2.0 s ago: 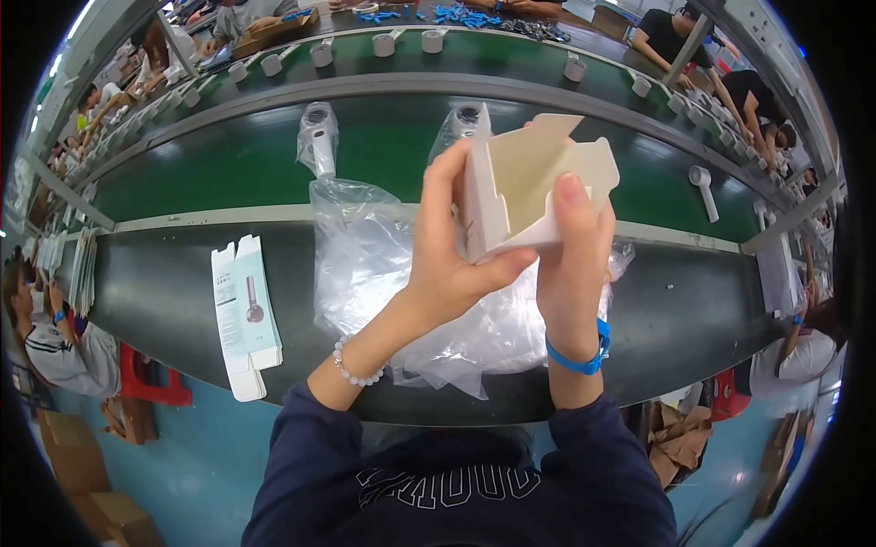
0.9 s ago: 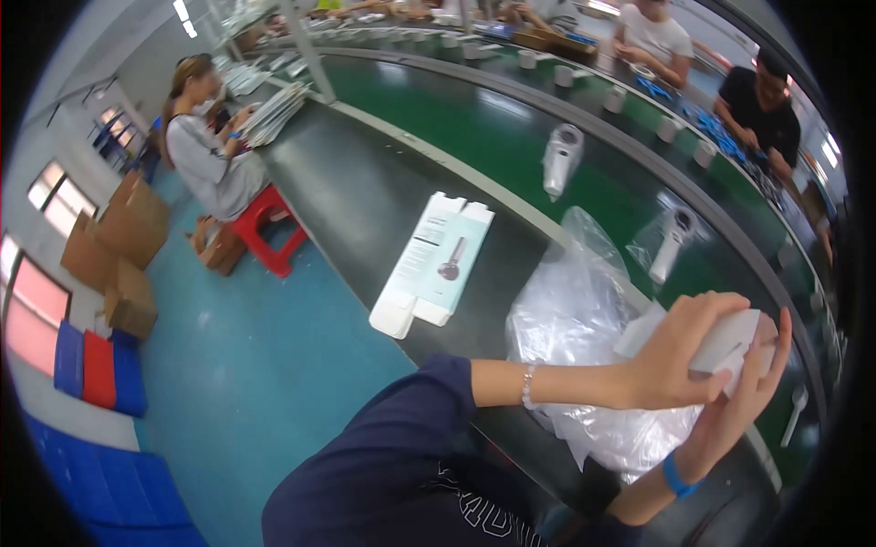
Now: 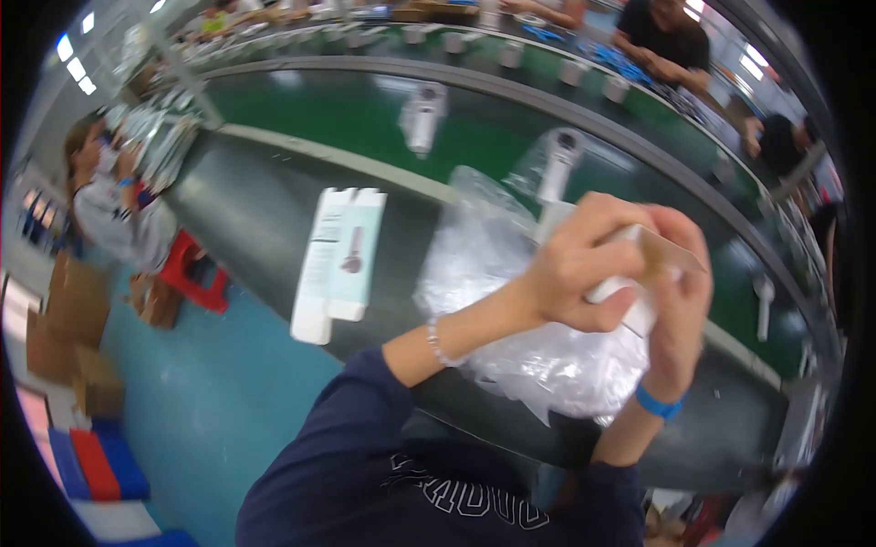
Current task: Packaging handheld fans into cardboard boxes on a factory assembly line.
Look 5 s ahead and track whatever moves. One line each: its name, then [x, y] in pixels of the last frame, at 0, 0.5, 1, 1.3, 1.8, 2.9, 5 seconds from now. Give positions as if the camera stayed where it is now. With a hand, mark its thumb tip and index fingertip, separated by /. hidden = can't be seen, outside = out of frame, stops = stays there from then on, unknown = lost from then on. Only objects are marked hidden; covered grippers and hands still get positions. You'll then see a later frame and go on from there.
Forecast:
white and mint fan box: [616, 267] [640, 266] [638, 270] [630, 276] [630, 273] [433, 120] [427, 117]
white and mint fan box: [339, 260] [339, 260] [339, 260] [339, 260] [339, 260] [344, 256] [679, 249]
left hand: [626, 294]/[630, 266] [614, 270]/[625, 260] [619, 335]/[644, 212] [606, 350]/[651, 226] [609, 346]/[647, 209] [384, 261]/[328, 213] [652, 286]/[652, 166]
right hand: [659, 272]/[654, 215] [650, 248]/[640, 213] [634, 280]/[653, 219] [624, 281]/[646, 215] [625, 272]/[649, 210] [422, 151]/[434, 121] [673, 249]/[711, 205]

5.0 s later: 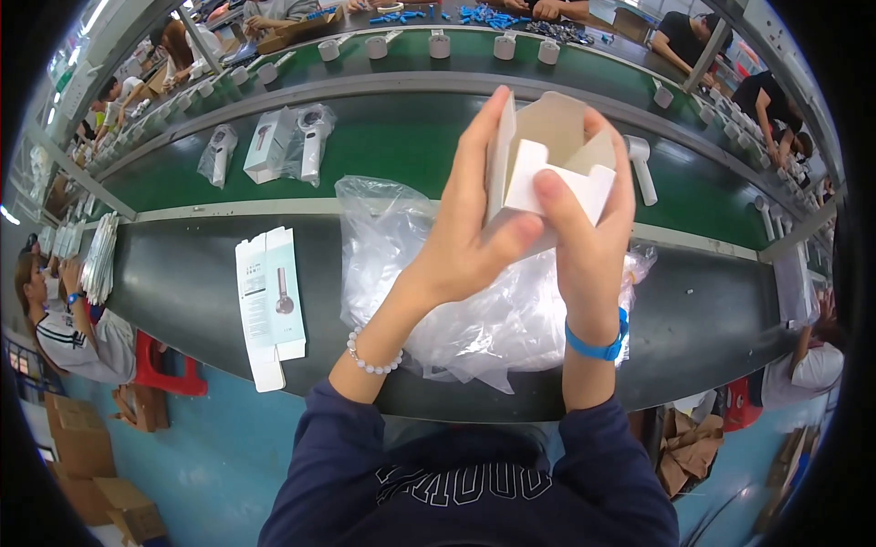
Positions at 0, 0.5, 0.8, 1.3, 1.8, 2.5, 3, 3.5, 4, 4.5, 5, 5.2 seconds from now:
white and mint fan box: [547, 171] [564, 207] [552, 216] [548, 228] [535, 230] [517, 214] [497, 209] [503, 196] [497, 178] [499, 182] [506, 200] [506, 202]
left hand: [547, 219]/[501, 95] [568, 271]/[557, 167] [546, 250]/[556, 189] [514, 245]/[528, 199] [516, 232]/[543, 214] [505, 229]/[510, 200] [490, 220]/[491, 200] [526, 226]/[517, 203] [525, 217]/[521, 188] [515, 210]/[496, 197] [484, 211]/[487, 190] [489, 207]/[485, 197]
right hand: [550, 172]/[589, 108] [558, 209]/[572, 121] [575, 179]/[575, 127] [581, 195]/[583, 169] [541, 215]/[533, 160] [558, 213]/[540, 173] [537, 195]/[508, 159] [544, 194]/[518, 151] [541, 154]/[510, 135] [540, 172]/[510, 139] [505, 187]/[492, 170] [512, 189]/[506, 167]

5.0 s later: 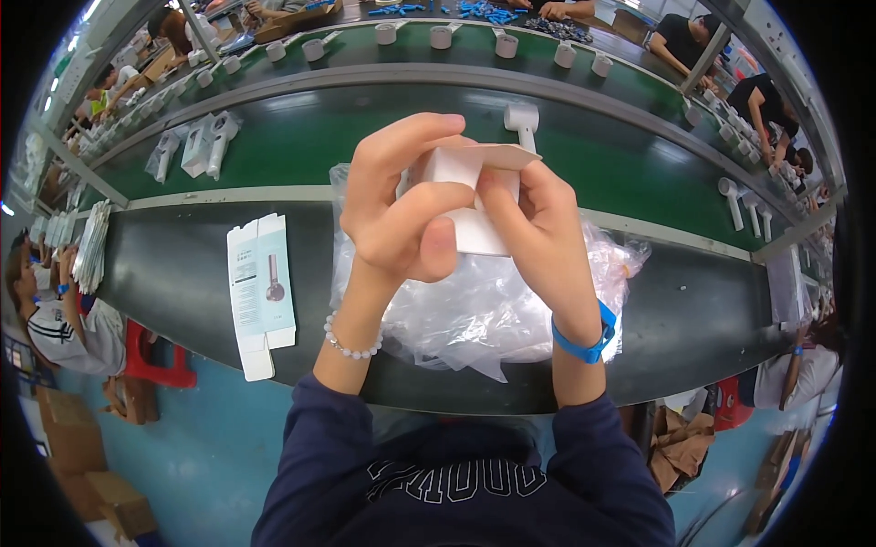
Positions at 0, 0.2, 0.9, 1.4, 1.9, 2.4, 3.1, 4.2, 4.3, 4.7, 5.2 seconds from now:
white and mint fan box: [475, 198] [475, 201] [481, 203] [483, 206] [446, 184] [425, 184] [392, 112] [390, 142] stops
white handheld fan: [523, 126] [523, 126] [523, 126] [523, 126] [523, 126] [523, 126] [523, 126] [445, 133] [429, 141] [440, 162] [502, 179]
left hand: [441, 213]/[454, 185] [451, 207]/[454, 194] [436, 185]/[453, 154] [449, 179]/[482, 158] [386, 153]/[390, 103] [377, 165]/[389, 116] [401, 171]/[338, 113] [408, 301]/[388, 266] [469, 355]/[474, 335] [466, 340]/[470, 331] [444, 339]/[448, 299]
right hand: [479, 182]/[466, 161] [489, 184]/[483, 158] [499, 199]/[492, 146] [489, 198]/[493, 144] [438, 240]/[435, 165] [422, 227]/[436, 153] [420, 130]/[392, 71] [434, 112]/[438, 87] [421, 118]/[429, 93] [445, 133]/[450, 95] [513, 177]/[513, 135]

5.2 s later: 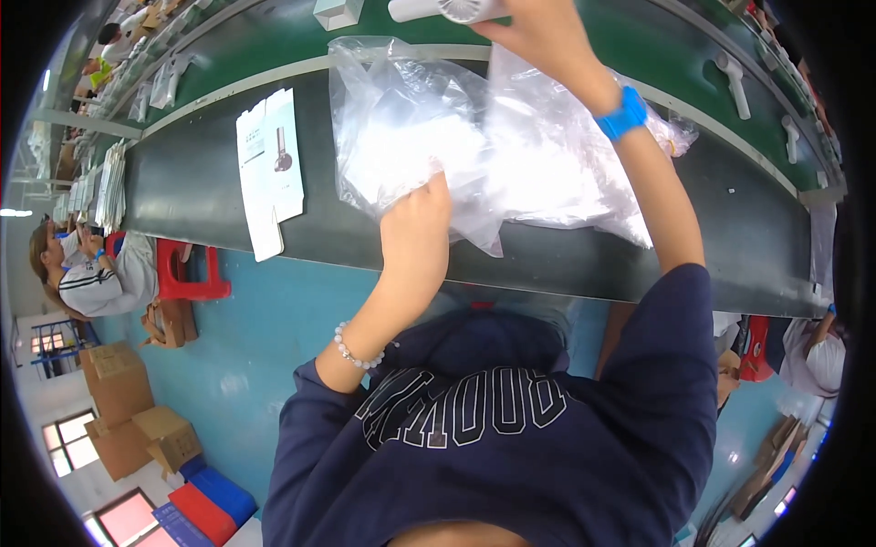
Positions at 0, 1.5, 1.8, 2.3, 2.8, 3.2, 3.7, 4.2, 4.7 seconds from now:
white handheld fan: [445, 8] [585, 227] [579, 231] [576, 234] [564, 197] outside outside [355, 0] [293, 7]
small clear plastic bag: [445, 185] [479, 204] [536, 228] [569, 231] [565, 199] outside outside [355, 2] [292, 10]
left hand: [425, 218]/[427, 170] [451, 217]/[482, 175] [525, 235]/[562, 198] [535, 278]/[585, 202] [537, 257]/[578, 148] [393, 42]/outside [318, 201]/[315, 182] [325, 178]/[264, 153] [310, 151]/[246, 143]
right hand: [485, 19]/outside [573, 251]/[623, 202] [582, 255]/[619, 193] [560, 269]/[621, 211] [522, 256]/[565, 185] outside outside outside outside

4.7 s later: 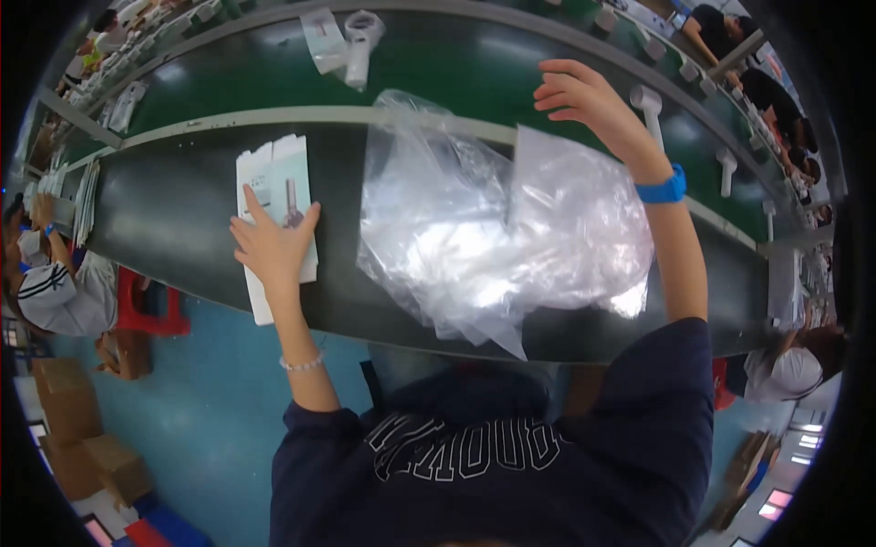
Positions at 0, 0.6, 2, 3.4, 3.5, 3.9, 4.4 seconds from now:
white handheld fan: [649, 112] [649, 112] [600, 96] [591, 348] [589, 351] [602, 356] [601, 324]
small clear plastic bag: hidden [520, 308] [499, 311] [545, 329] [577, 340] [604, 352] [597, 334]
left hand: [313, 210]/[244, 188] [304, 205]/[237, 192] [489, 314]/[483, 313] [572, 370]/[605, 322] [566, 373]/[600, 316] [583, 389]/[625, 343] [588, 374]/[626, 291]
right hand: [550, 76]/[541, 71] [552, 296]/[543, 284] [592, 86]/[595, 62] [607, 363]/[620, 322] [615, 364]/[620, 318] [598, 377]/[626, 320] [565, 345]/[599, 265]

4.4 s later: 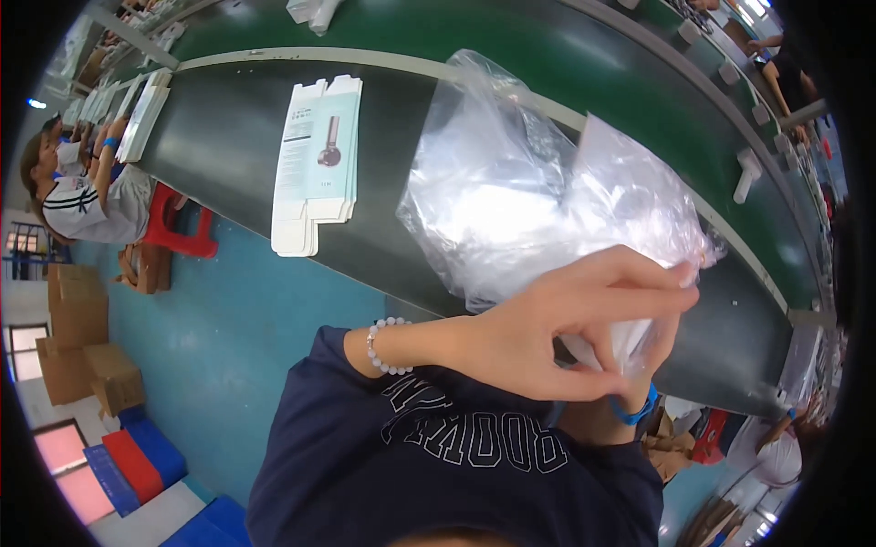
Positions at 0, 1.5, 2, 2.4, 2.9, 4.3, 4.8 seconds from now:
white and mint fan box: [318, 157] [648, 96] [643, 124] [631, 135] [617, 152] [600, 146] [602, 165]
white handheld fan: [632, 328] hidden hidden [693, 47] stops
small clear plastic bag: [630, 335] hidden hidden [683, 43] stops
left hand: [609, 377]/[671, 295] [640, 151]/[655, 67] [650, 208]/[636, 73] [668, 183]/[603, 30] [647, 197]/[668, 124] [647, 213]/[683, 95] [665, 230]/[725, 111]
right hand: [592, 340]/[641, 267] [646, 126]/[690, 73] [765, 170]/[748, 71] [680, 120]/[724, 71] [692, 150]/[708, 79] [668, 150]/[681, 102] [675, 154]/[693, 104]

